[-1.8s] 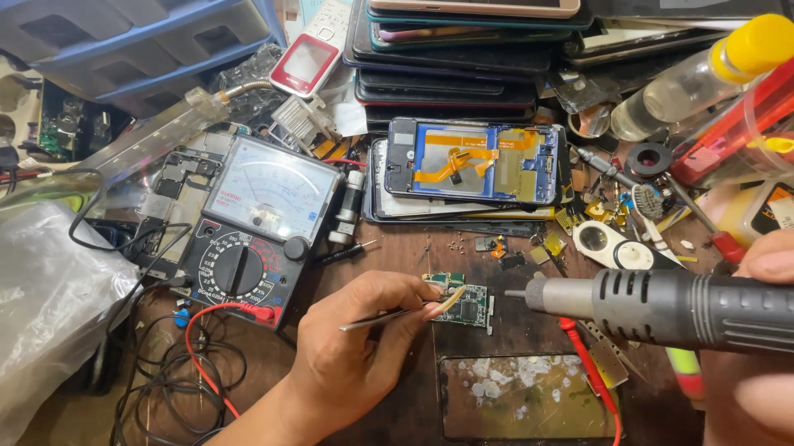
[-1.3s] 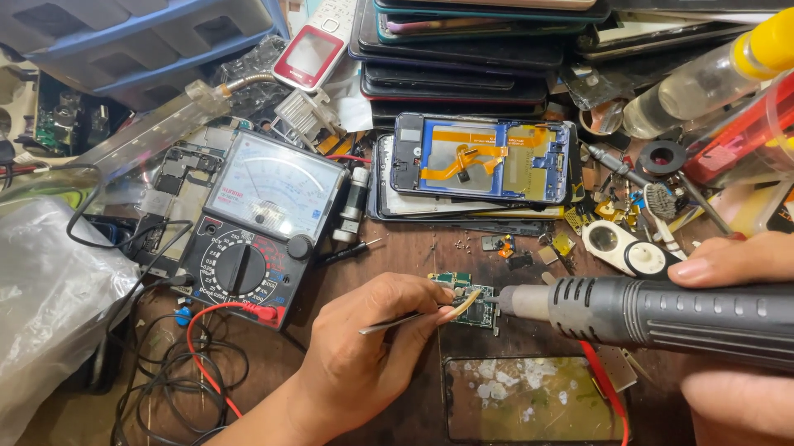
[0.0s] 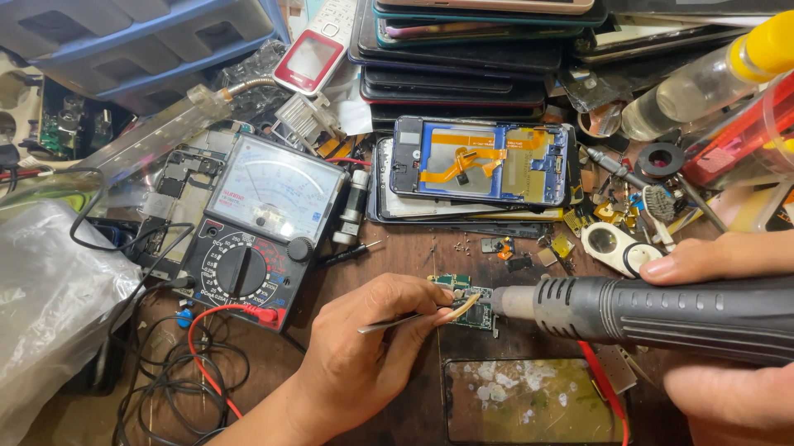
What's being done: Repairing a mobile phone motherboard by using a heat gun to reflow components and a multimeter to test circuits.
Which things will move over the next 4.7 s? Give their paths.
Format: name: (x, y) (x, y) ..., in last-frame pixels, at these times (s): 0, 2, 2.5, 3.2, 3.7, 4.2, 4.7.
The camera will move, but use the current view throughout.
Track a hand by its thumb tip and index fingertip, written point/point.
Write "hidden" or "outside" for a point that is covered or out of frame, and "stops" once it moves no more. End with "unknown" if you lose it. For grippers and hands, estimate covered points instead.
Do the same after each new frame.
metal tweezers: (404, 320) (404, 323) (391, 314) (387, 300) (396, 306) stops
left hand: (443, 313)/(435, 313) (442, 318)/(433, 317) (433, 314)/(420, 304) (430, 298)/(410, 285) (437, 306)/(424, 289) stops

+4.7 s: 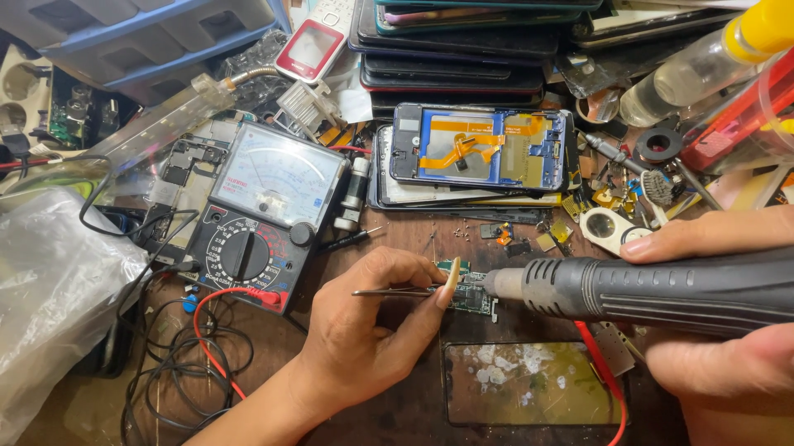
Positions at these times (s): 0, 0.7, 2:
right hand: (775, 267)/(643, 264) (779, 271)/(647, 264) (763, 254)/(653, 256)

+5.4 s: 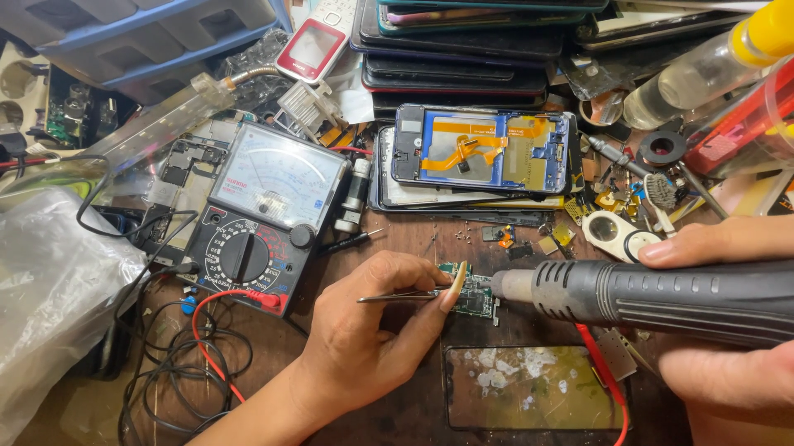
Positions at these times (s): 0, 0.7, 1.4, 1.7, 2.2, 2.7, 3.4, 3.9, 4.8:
right hand: (738, 280)/(664, 287) (743, 266)/(674, 269) (691, 261)/(734, 225) (740, 254)/(706, 268) (668, 302)/(660, 348) (644, 321)/(656, 382) (649, 325)/(655, 380) (657, 336)/(653, 353) (647, 336)/(656, 385)

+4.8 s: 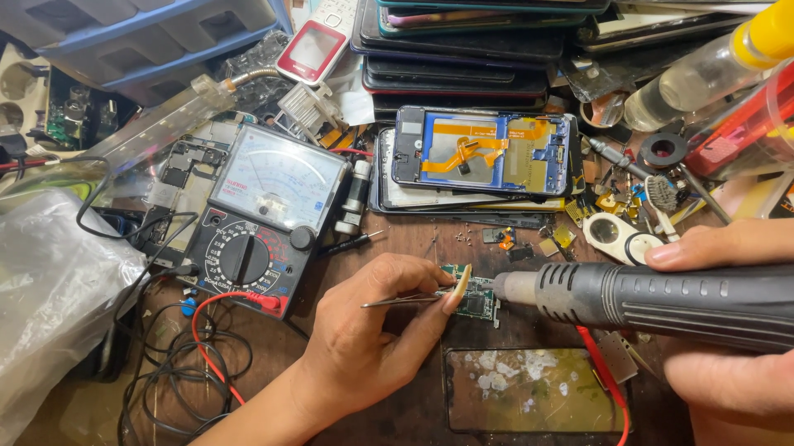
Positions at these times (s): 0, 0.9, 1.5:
right hand: (647, 340)/(655, 390) (660, 334)/(657, 355) (652, 334)/(654, 383)

